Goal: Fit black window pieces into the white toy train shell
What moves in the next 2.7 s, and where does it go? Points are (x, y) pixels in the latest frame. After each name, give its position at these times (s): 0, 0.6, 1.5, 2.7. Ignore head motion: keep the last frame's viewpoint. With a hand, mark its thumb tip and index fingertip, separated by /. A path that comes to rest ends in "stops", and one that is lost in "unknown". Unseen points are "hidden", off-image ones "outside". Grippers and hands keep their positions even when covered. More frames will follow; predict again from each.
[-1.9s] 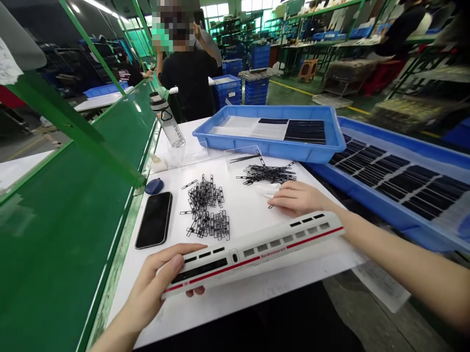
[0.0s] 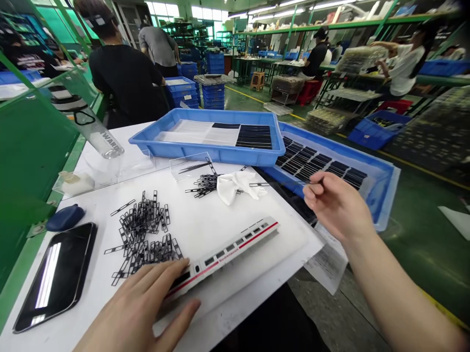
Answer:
white toy train shell with red stripe: (217, 260) (233, 261) (235, 274) (207, 302)
black slotted window frame strip: (314, 183) (265, 252) (248, 266) (222, 248)
left hand: (197, 296)/(194, 262) (226, 286)/(218, 265) (230, 284)/(229, 265) (207, 312)/(208, 273)
right hand: (318, 178)/(309, 180) (301, 231)/(292, 233) (276, 250)/(264, 252) (206, 297)/(209, 287)

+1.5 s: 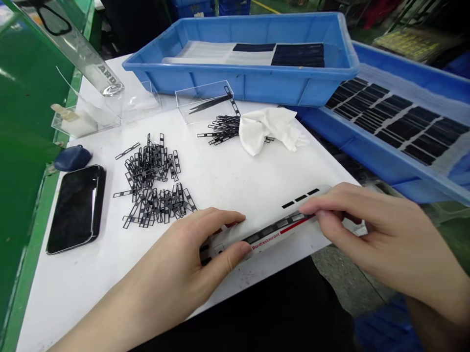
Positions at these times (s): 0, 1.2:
white toy train shell with red stripe: (257, 235) (223, 272)
black slotted window frame strip: (275, 227) (247, 202)
left hand: (252, 246)/(249, 223) (222, 281)/(223, 231)
right hand: (321, 212)/(302, 214) (223, 272)/(226, 255)

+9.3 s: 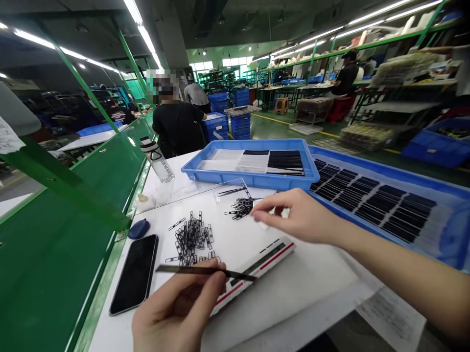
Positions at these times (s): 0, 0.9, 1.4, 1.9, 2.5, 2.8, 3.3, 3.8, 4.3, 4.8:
dark tinted window strip: (207, 271) outside outside (227, 348) (221, 337) (218, 332) (213, 325) (218, 342) (220, 346) (206, 337)
white wiping cloth: (263, 217) (294, 345) outside outside (217, 339) (218, 346) (222, 337) (233, 348) outside outside
left hand: (220, 272)/(215, 272) outside outside/(233, 332) outside/(244, 347) outside/(237, 343) outside/(235, 343) (206, 345)/(222, 339) (215, 334)/(216, 306) (209, 320)/(208, 304) (197, 313)/(194, 295)
right hand: (255, 215)/(250, 218) (269, 325)/(266, 319) outside outside (223, 348)/(213, 328) outside/(212, 323) outside/(214, 339) outside outside outside

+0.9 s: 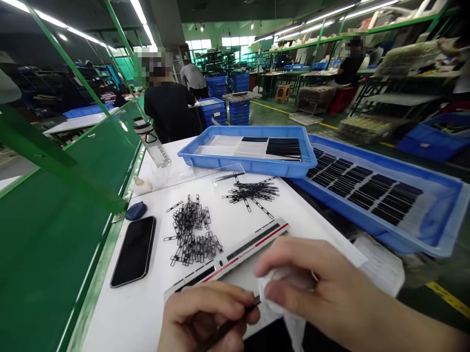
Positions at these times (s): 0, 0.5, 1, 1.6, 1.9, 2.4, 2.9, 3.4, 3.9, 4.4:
dark tinted window strip: (224, 329) (212, 326) (222, 308) (217, 300) (214, 296) (209, 290) (214, 305) (215, 308) (203, 301) (221, 299)
white wiping cloth: (285, 298) (279, 327) (262, 303) (231, 288) (231, 294) (228, 291) (237, 305) (246, 315) (275, 315) (295, 200)
left hand: (238, 334)/(234, 314) (232, 325)/(229, 293) (229, 323)/(238, 307) (227, 335)/(232, 303) (217, 330)/(230, 304) (203, 306)/(218, 301) (211, 298)/(212, 276) (205, 287)/(205, 274) (194, 281)/(191, 267) (214, 273)/(202, 255)
right hand: (263, 285)/(260, 280) (252, 331)/(249, 312) (244, 323)/(241, 323) (218, 307)/(209, 292) (224, 317)/(209, 288) (225, 322)/(210, 301) (233, 345)/(217, 328) outside/(231, 342) (301, 336)/(279, 329) (285, 186)/(278, 186)

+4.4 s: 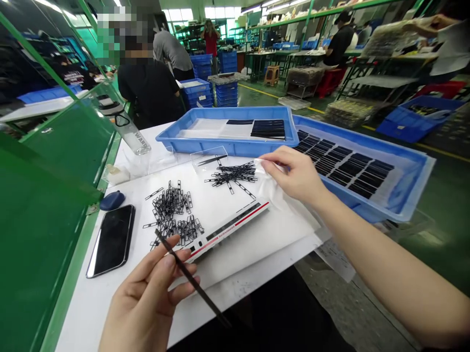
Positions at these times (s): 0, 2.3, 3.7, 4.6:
white toy train shell with red stripe: (217, 238) (217, 238) (226, 236) hidden
dark tinted window strip: (192, 280) (276, 255) (247, 231) (247, 222)
white wiping cloth: (275, 181) (256, 185) stops
left hand: (181, 255)/(176, 240) (252, 272)/(254, 247) (215, 254)/(217, 249) unknown
right hand: (262, 165)/(256, 166) (279, 251)/(280, 246) (262, 209)/(269, 203) (265, 210)/(273, 198)

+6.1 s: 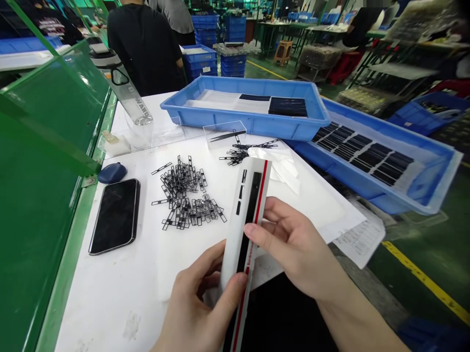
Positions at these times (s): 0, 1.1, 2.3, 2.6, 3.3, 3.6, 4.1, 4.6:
white toy train shell with red stripe: (242, 254) (248, 253) (293, 246) (291, 280) (291, 319) (297, 326) (275, 337) (278, 338)
dark tinted window strip: (249, 223) (252, 229) (285, 235) (286, 288) hidden hidden hidden (246, 313)
right hand: (244, 224)/(243, 220) (253, 196)/(251, 194) (286, 185)/(281, 199) (278, 251)/(273, 255) (296, 324)/outside (295, 318)/(283, 336) (278, 346)/outside (250, 325)/(270, 346)

